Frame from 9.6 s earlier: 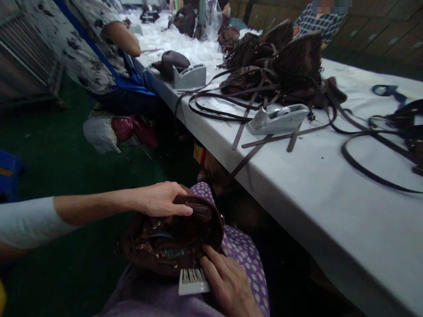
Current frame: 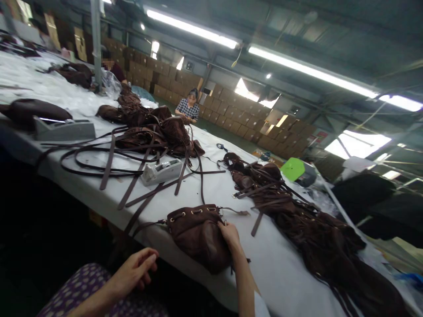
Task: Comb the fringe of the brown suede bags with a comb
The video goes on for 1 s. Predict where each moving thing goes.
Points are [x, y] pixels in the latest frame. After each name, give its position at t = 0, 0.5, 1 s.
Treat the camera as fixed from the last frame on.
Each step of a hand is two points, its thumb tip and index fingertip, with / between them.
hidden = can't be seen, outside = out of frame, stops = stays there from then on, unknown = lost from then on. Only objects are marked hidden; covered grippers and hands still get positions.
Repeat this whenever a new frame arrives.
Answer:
white comb: [224, 221] [218, 219] [211, 218]

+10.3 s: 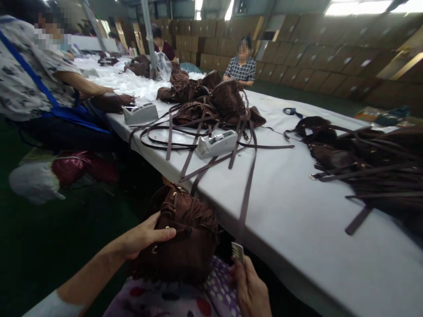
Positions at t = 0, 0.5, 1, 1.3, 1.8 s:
white comb: [238, 253] [182, 228] [264, 238] [219, 223] [219, 235]
brown suede fringed bag: [180, 238] [181, 254] [177, 248] [183, 255] [185, 256]
left hand: [175, 230]/[179, 216] [184, 250]/[193, 231] [167, 233]/[170, 221] [182, 242]/[188, 227] [171, 244]/[172, 231]
right hand: [240, 261]/[232, 262] [200, 238]/[187, 227] [258, 246]/[253, 233] [224, 239]/[214, 218] [237, 253]/[226, 235]

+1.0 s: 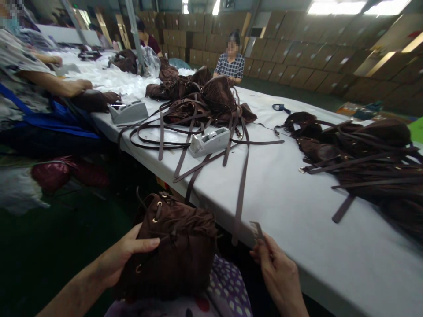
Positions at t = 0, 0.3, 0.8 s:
white comb: [258, 232] [214, 222] [214, 232]
brown suede fringed bag: [172, 251] [179, 258] [181, 259]
left hand: [161, 237]/[164, 224] [176, 245]/[183, 229] [166, 248]/[166, 233]
right hand: [252, 240]/[247, 227] [219, 238]/[208, 217] [232, 248]/[221, 232]

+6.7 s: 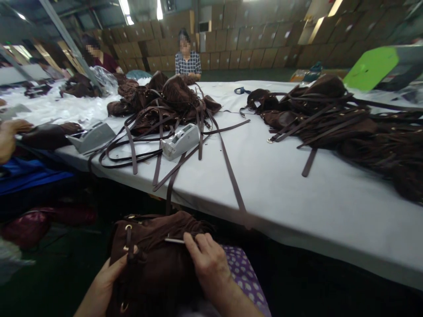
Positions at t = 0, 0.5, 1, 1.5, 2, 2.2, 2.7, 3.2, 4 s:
white comb: [176, 240] [250, 233] [212, 219] [205, 237] [218, 230] [188, 247] [210, 260] [161, 247] [186, 238]
brown suede fringed bag: [155, 266] [159, 262] [162, 259] [165, 256] [171, 245] [175, 251] [166, 258] [173, 251] [163, 266]
right hand: [193, 249]/[183, 235] [251, 239]/[243, 229] [224, 232]/[216, 222] [190, 249]/[190, 245] [221, 234]/[218, 233] [203, 248]/[196, 244] [229, 257]/[220, 259] [181, 263]/[173, 245] [207, 253]/[194, 234]

